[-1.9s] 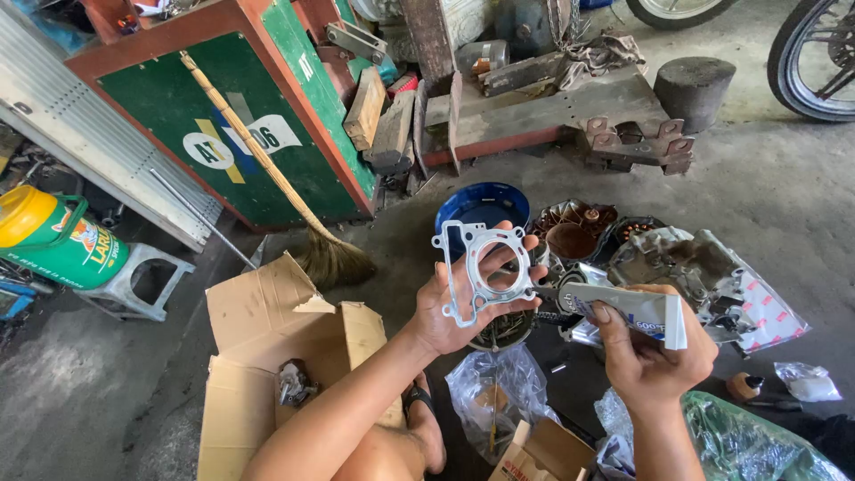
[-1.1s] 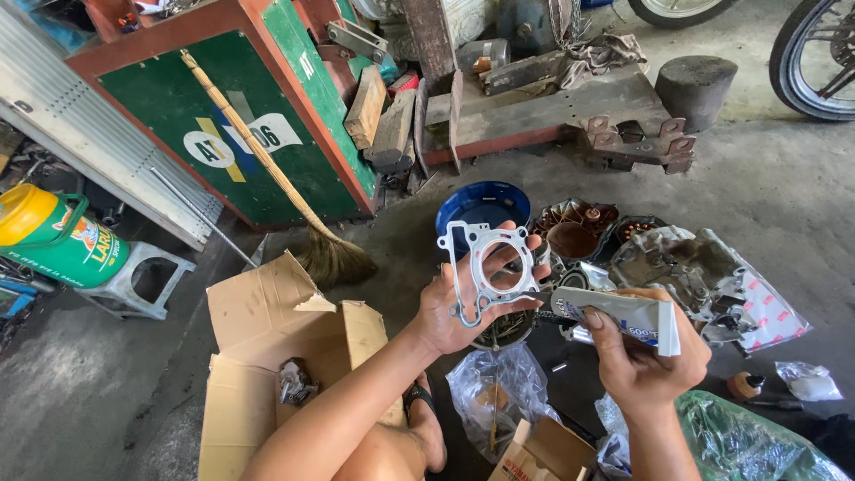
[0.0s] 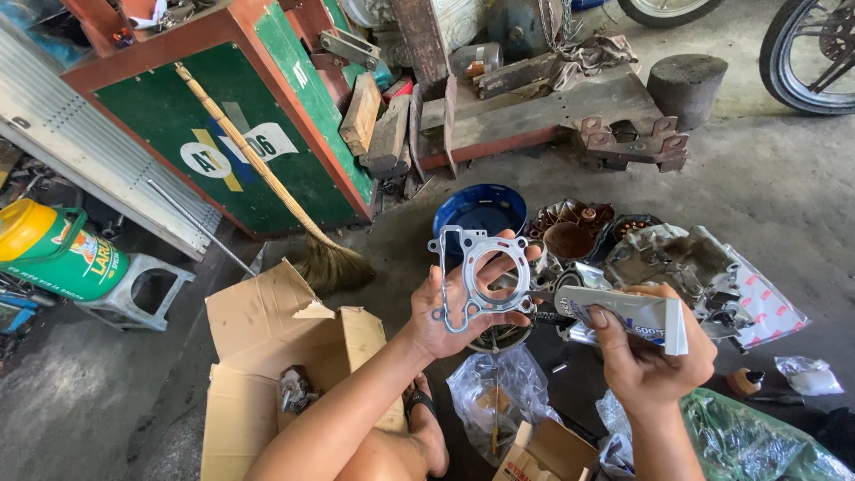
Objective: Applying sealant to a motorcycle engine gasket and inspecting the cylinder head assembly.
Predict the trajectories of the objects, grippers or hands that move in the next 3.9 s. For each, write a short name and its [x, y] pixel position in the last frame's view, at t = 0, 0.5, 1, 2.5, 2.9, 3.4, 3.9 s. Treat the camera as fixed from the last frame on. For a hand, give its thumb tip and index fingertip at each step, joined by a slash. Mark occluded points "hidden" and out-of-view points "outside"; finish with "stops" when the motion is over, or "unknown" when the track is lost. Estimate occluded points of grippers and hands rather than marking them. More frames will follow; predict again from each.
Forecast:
silver metal cylinder gasket: [484, 274] [487, 281] [496, 288] [506, 300] [505, 296] [514, 305] [522, 311]
silver and blue sealant tube: [620, 314] [625, 312] [632, 310] [641, 305] [631, 306] [638, 309] [631, 312]
left hand: [429, 263]/[509, 232] [434, 269]/[517, 241] [443, 277]/[525, 248] [459, 290]/[539, 258] [457, 285]/[533, 253] [468, 297]/[542, 262] [479, 304]/[552, 271]
right hand: [600, 303]/[626, 295] [607, 300]/[638, 286] [616, 295]/[641, 290] [627, 288]/[647, 292] [617, 293]/[641, 295] [621, 293]/[648, 289] [616, 296]/[641, 294]

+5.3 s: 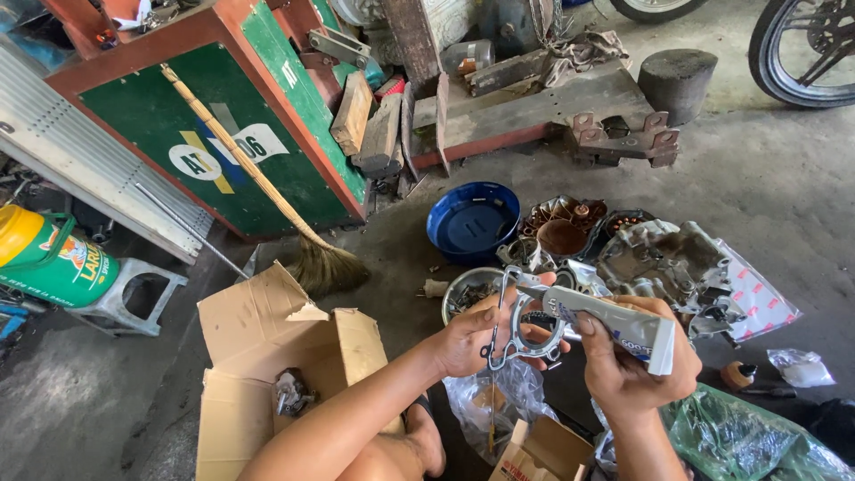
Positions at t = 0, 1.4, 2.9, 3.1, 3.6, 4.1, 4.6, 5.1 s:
silver metal cylinder gasket: [526, 318] [520, 309] [503, 288] [513, 300] [522, 314] [526, 323] [521, 315] [495, 289]
silver and blue sealant tube: [607, 325] [596, 330] [603, 334] [632, 329] [622, 324] [628, 326] [637, 328] [589, 349]
left hand: [496, 304]/[550, 275] [481, 297]/[535, 264] [459, 279]/[520, 246] [468, 290]/[531, 254] [483, 301]/[543, 268] [496, 314]/[549, 275] [482, 300]/[544, 271] [443, 280]/[518, 244]
right hand: [588, 308]/[615, 303] [577, 314]/[600, 306] [584, 326]/[616, 303] [615, 316]/[643, 314] [604, 310]/[633, 308] [612, 312]/[628, 311] [618, 313]/[628, 312] [569, 334]/[595, 317]

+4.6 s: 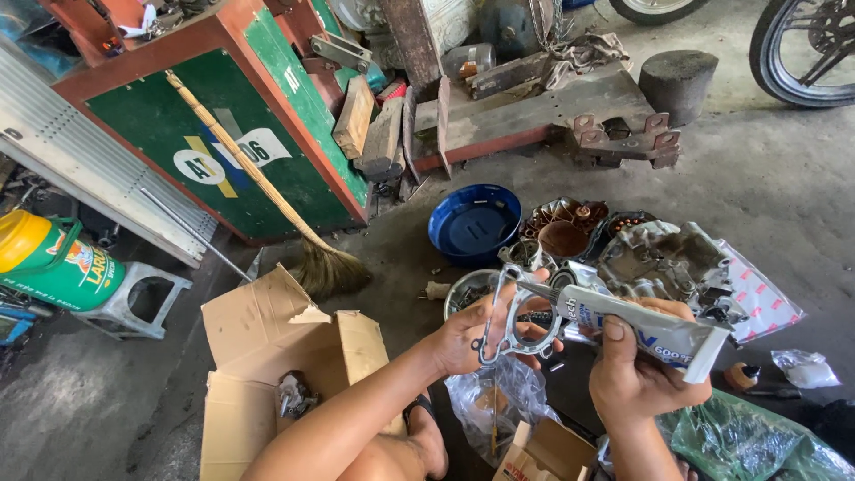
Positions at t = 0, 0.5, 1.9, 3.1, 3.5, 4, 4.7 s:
silver metal cylinder gasket: [521, 315] [495, 290] [482, 289] [499, 296] [498, 295] [493, 289] [481, 279]
silver and blue sealant tube: [637, 329] [589, 349] [707, 295] [610, 339] [603, 340] [587, 344] [579, 346]
left hand: [482, 301]/[545, 272] [443, 281]/[519, 245] [427, 294]/[508, 235] [456, 307]/[522, 239] [457, 306]/[518, 239] [448, 304]/[512, 232] [435, 290]/[498, 225]
right hand: [618, 313]/[628, 313] [568, 335]/[595, 317] [726, 295]/[715, 301] [587, 320]/[609, 318] [580, 320]/[598, 317] [567, 328]/[591, 324] [560, 329]/[584, 323]

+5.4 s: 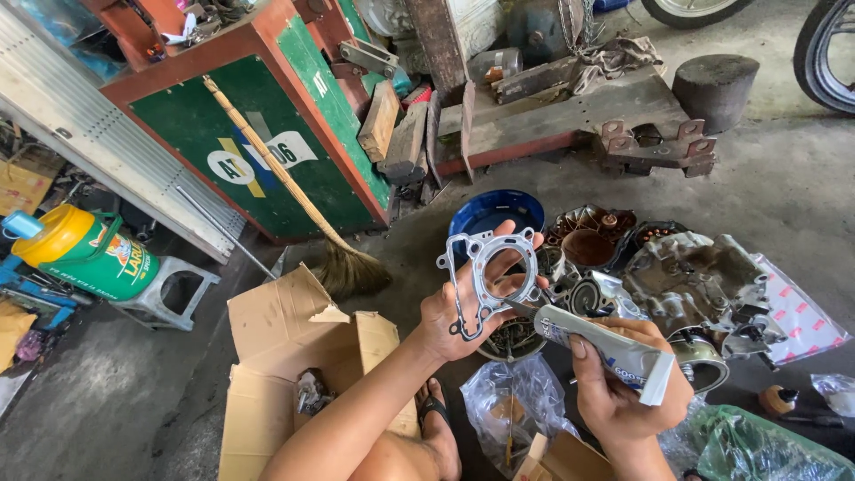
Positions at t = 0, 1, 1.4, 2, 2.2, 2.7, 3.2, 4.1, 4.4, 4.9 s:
silver metal cylinder gasket: [492, 278] [493, 281] [500, 289] [511, 298] [516, 303] [522, 306] [525, 308] [523, 307] [521, 303] [506, 290]
silver and blue sealant tube: [601, 350] [626, 337] [637, 333] [647, 332] [647, 333] [645, 340] [632, 348] [614, 355] [622, 357] [625, 336]
left hand: [444, 288]/[509, 225] [444, 291]/[511, 225] [450, 297]/[521, 231] [465, 308]/[534, 241] [472, 312]/[539, 243] [478, 316]/[544, 251] [480, 314]/[543, 254] [481, 313]/[541, 249] [479, 310]/[540, 248] [454, 293]/[525, 236]
right hand: [582, 330]/[606, 328] [603, 317]/[633, 316] [614, 313]/[640, 315] [625, 311]/[654, 314] [626, 313]/[656, 315] [623, 318]/[650, 321] [608, 326]/[638, 323] [589, 335]/[613, 331] [598, 338]/[625, 335] [605, 339]/[608, 285]

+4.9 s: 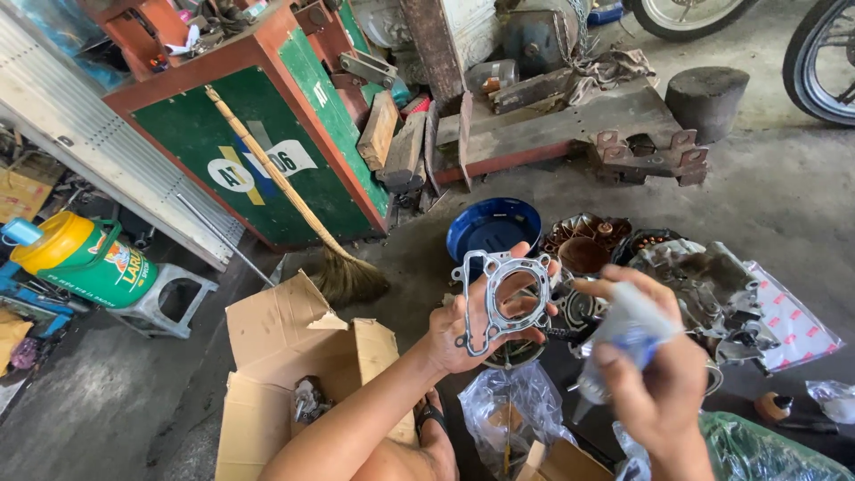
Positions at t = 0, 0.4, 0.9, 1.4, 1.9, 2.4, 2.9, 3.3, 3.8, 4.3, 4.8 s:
silver metal cylinder gasket: [505, 297] [506, 298] [509, 302] [497, 291] [483, 278] [477, 278] [484, 288] [498, 301] [512, 308] [501, 301] [490, 292]
silver and blue sealant tube: [623, 342] [543, 339] [525, 351] [511, 365] [512, 364] [526, 351] [539, 339] [543, 334] [537, 341] [638, 353] [589, 362]
left hand: [455, 299]/[524, 243] [461, 309]/[520, 245] [469, 318]/[521, 248] [457, 303]/[509, 238] [441, 295]/[491, 227] [434, 292]/[489, 223] [438, 303]/[497, 229] [457, 318]/[508, 239] [481, 335]/[514, 248] [460, 312]/[514, 239] [439, 299]/[504, 236]
right hand: [603, 345]/[606, 292] [532, 346]/[530, 296] [516, 361]/[516, 315] [512, 379]/[500, 338] [509, 376]/[503, 327] [521, 362]/[524, 327] [533, 354]/[529, 306] [536, 349]/[536, 309] [529, 352]/[528, 307] [630, 341]/[613, 281] [580, 362]/[561, 299]

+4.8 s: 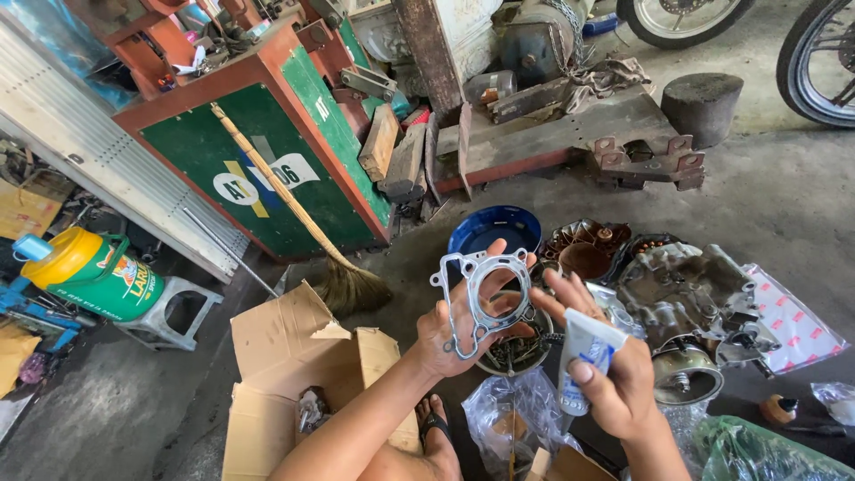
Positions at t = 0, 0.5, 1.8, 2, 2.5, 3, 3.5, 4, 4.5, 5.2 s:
silver metal cylinder gasket: [486, 297] [477, 292] [513, 314] [514, 316] [511, 311] [507, 309] [508, 309] [546, 341] [566, 353] [549, 335]
silver and blue sealant tube: [584, 363] [548, 371] [563, 370] [560, 374] [556, 377] [551, 383] [637, 367] [751, 371] [727, 391] [631, 374]
left hand: [436, 304]/[500, 241] [429, 303]/[490, 235] [483, 337]/[513, 254] [484, 339]/[514, 255] [485, 335]/[512, 250] [478, 327]/[508, 244] [463, 314]/[526, 252] [504, 322]/[575, 306] [526, 329]/[595, 324] [518, 326]/[563, 289]
right hand: [575, 363]/[556, 302] [534, 377]/[533, 351] [558, 370]/[559, 284] [556, 373]/[548, 294] [551, 378]/[526, 320] [548, 384]/[520, 336] [646, 368]/[599, 320] [775, 357]/[712, 334] [746, 383]/[684, 368] [595, 374]/[613, 358]

